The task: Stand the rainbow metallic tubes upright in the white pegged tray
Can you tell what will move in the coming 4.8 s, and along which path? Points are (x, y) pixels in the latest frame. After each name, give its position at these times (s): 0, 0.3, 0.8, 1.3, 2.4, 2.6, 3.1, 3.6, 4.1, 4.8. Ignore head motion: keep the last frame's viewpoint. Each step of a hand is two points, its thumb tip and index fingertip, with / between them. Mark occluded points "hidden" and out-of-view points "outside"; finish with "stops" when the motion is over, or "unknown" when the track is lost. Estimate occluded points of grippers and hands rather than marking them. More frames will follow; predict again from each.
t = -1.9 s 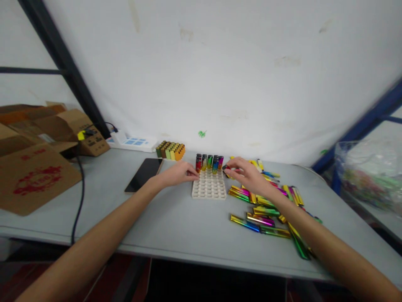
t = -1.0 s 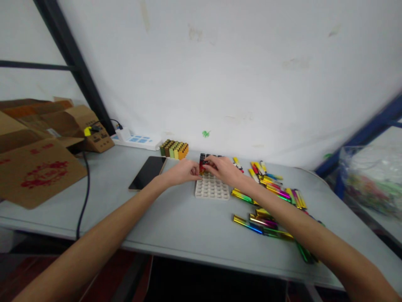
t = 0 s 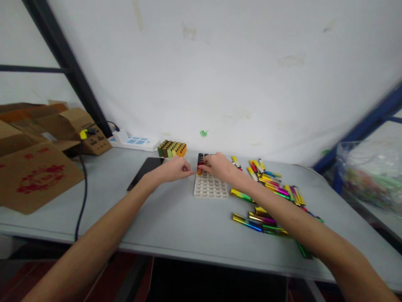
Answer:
red and gold metallic tube: hidden hidden hidden (244, 167) (245, 176) (241, 173) (214, 172) (201, 171) stops
green and gold metallic tube: (300, 241) (300, 241) (300, 241) (300, 241) (300, 241) (300, 241) (300, 241) (300, 241) (300, 241) (294, 226)
left hand: (195, 173)/(185, 178) (195, 163)/(184, 174) (195, 160)/(185, 171) (195, 162)/(184, 171) (195, 165)/(185, 172) stops
right hand: (199, 168)/(204, 169) (229, 157)/(230, 160) (239, 174)/(233, 172) (245, 163)/(246, 168) (242, 166)/(245, 183) (241, 163)/(236, 177) (210, 166)/(210, 166) (201, 168)/(201, 169) (217, 162)/(219, 164) (281, 227)/(278, 202)

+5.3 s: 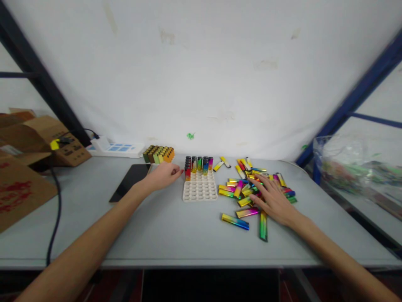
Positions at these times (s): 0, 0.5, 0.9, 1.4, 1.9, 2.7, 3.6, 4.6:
gold metallic tube: hidden hidden (243, 169) (246, 169) (237, 174) (237, 174) (239, 177) (208, 171)
right hand: (252, 197)/(249, 180) (242, 164)/(239, 162) (243, 172)/(239, 169) (243, 159)/(239, 163) (233, 169)/(229, 167) (236, 166)/(238, 178) (235, 169)/(243, 183) (209, 165)/(210, 169)

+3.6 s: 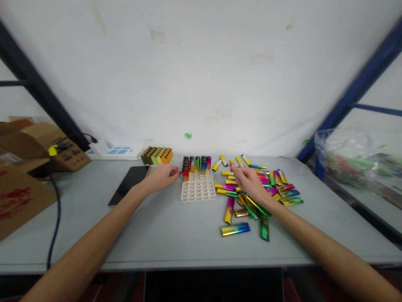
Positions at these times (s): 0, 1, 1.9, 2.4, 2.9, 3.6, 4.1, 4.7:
gold metallic tube: (237, 175) (206, 171) (192, 170) stops
gold metallic tube: hidden hidden hidden hidden hidden (235, 175) (236, 166) (227, 175)
right hand: (233, 167)/(242, 182) (206, 165)/(208, 169) (193, 166)/(192, 165) (193, 165)/(194, 165) (223, 166)/(222, 166) (233, 180)/(236, 176) (235, 168)/(234, 168) (228, 169)/(225, 177)

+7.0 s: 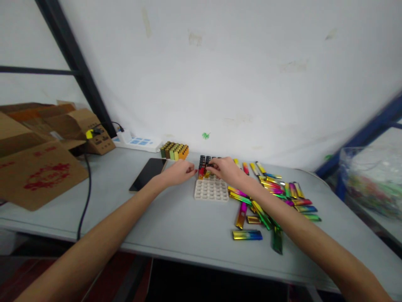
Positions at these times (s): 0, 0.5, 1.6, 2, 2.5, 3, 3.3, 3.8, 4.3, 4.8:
red and gold metallic tube: (246, 169) hidden (249, 165) (250, 169) (253, 176) (244, 176) (238, 179) (205, 174) (201, 175) (200, 176)
right hand: (207, 168)/(209, 170) (225, 156)/(225, 158) (250, 164)/(252, 159) (251, 163)/(249, 164) (244, 171)/(252, 184) (244, 169)/(243, 178) (242, 169)/(237, 174) (209, 172)/(208, 169) (205, 173)/(203, 169) (201, 173)/(200, 173)

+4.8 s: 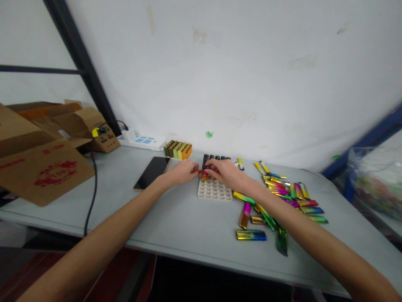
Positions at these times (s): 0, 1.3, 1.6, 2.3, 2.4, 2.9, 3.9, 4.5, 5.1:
gold metallic tube: hidden (264, 168) (264, 171) (255, 170) (256, 171) (261, 171) (224, 174) (212, 173) (210, 173)
right hand: (205, 172)/(204, 171) (259, 169)/(261, 169) (258, 171)/(260, 172) (256, 167)/(254, 169) (257, 165)/(255, 170) (255, 164)/(262, 178) (228, 170)/(226, 170) (213, 171)/(213, 174) (248, 172)/(246, 173)

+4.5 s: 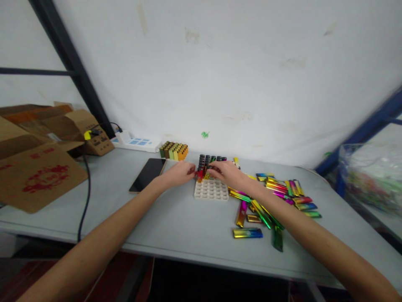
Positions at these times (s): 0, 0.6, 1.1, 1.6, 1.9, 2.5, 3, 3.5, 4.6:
gold metallic tube: (237, 163) (237, 163) (237, 163) (239, 166) (247, 169) (241, 166) (241, 170) (242, 172) (213, 176)
right hand: (209, 171)/(209, 174) (243, 171)/(242, 173) (238, 163)/(237, 159) (235, 168)/(237, 168) (242, 173)/(243, 171) (244, 166)/(243, 161) (243, 163)/(240, 165) (235, 170)/(244, 179) (214, 173)/(217, 178)

